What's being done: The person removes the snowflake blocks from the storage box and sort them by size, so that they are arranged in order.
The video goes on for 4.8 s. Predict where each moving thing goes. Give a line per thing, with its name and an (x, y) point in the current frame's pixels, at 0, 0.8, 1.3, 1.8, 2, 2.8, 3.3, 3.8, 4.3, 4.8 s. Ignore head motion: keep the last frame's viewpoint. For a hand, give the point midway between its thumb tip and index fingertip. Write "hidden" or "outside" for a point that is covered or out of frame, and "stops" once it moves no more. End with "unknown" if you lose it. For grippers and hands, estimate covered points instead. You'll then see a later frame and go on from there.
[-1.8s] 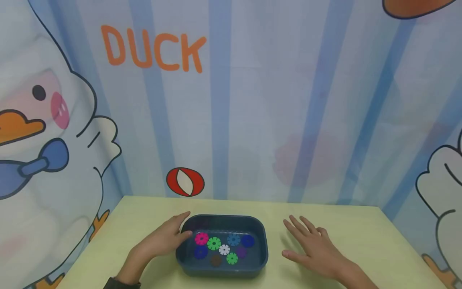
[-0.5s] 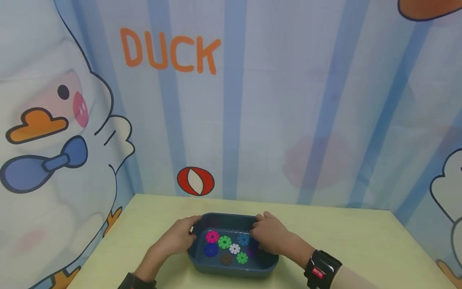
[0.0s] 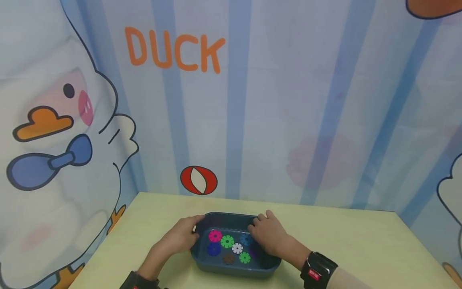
dark blue snowflake block: hidden (272, 223) (295, 233) (298, 241) (298, 243) stops
right hand: (255, 227) (265, 218) (286, 224) (290, 232) (291, 234) (290, 234) (276, 219) (256, 219) (246, 223) (245, 232)

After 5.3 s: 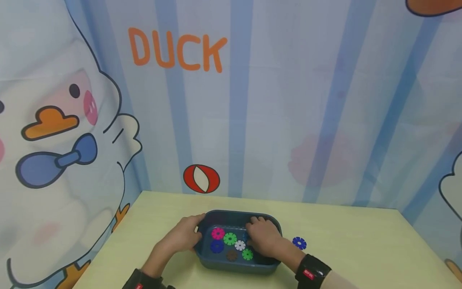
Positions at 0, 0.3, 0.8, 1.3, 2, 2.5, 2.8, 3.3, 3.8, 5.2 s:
light blue snowflake block: (248, 237) (252, 231) (260, 221) (292, 222) (312, 234) (315, 242) (315, 244) stops
right hand: (246, 230) (245, 229) (255, 216) (283, 215) (302, 225) (306, 233) (305, 234) (301, 229) (285, 215) (232, 221)

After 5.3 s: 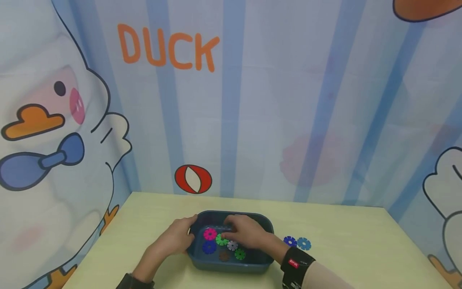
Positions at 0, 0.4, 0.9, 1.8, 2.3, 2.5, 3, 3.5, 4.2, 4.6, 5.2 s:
large green snowflake block: (222, 239) (222, 239) (224, 239) (239, 224) (264, 219) (273, 220) (287, 224) (306, 231) (320, 241) (318, 243) (318, 245)
right hand: (223, 224) (221, 232) (223, 232) (235, 217) (258, 212) (267, 213) (281, 215) (297, 221) (310, 232) (308, 233) (298, 221)

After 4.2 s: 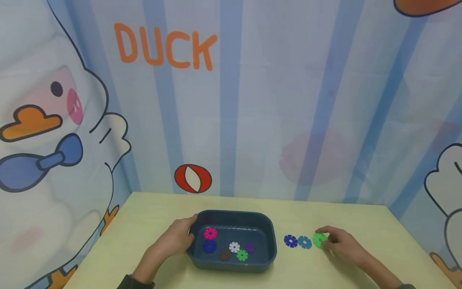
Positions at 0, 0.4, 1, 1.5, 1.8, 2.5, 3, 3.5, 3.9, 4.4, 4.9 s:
right hand: (310, 231) (309, 232) (298, 220) (273, 213) (257, 213) (232, 221) (216, 231) (207, 238) (208, 239) (209, 239) (210, 233)

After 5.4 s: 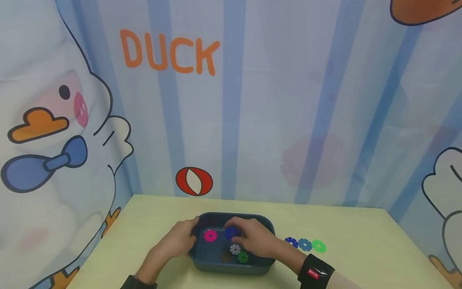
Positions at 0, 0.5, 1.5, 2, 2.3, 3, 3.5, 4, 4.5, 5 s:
dark blue snowflake block: (232, 234) (258, 220) (306, 227) (322, 235) (328, 237) (334, 246) stops
right hand: (228, 226) (253, 212) (297, 218) (311, 226) (316, 228) (323, 235) (322, 231) (301, 218) (285, 210) (266, 209)

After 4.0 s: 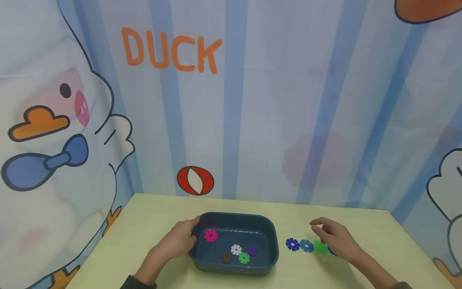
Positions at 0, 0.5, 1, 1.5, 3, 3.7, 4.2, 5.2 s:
pink snowflake block: (211, 235) (211, 235) (211, 235) (211, 235) (211, 235) (210, 236) (211, 237) (227, 231)
right hand: (303, 219) (287, 211) (267, 209) (248, 214) (217, 224) (210, 229) (210, 231) (225, 226)

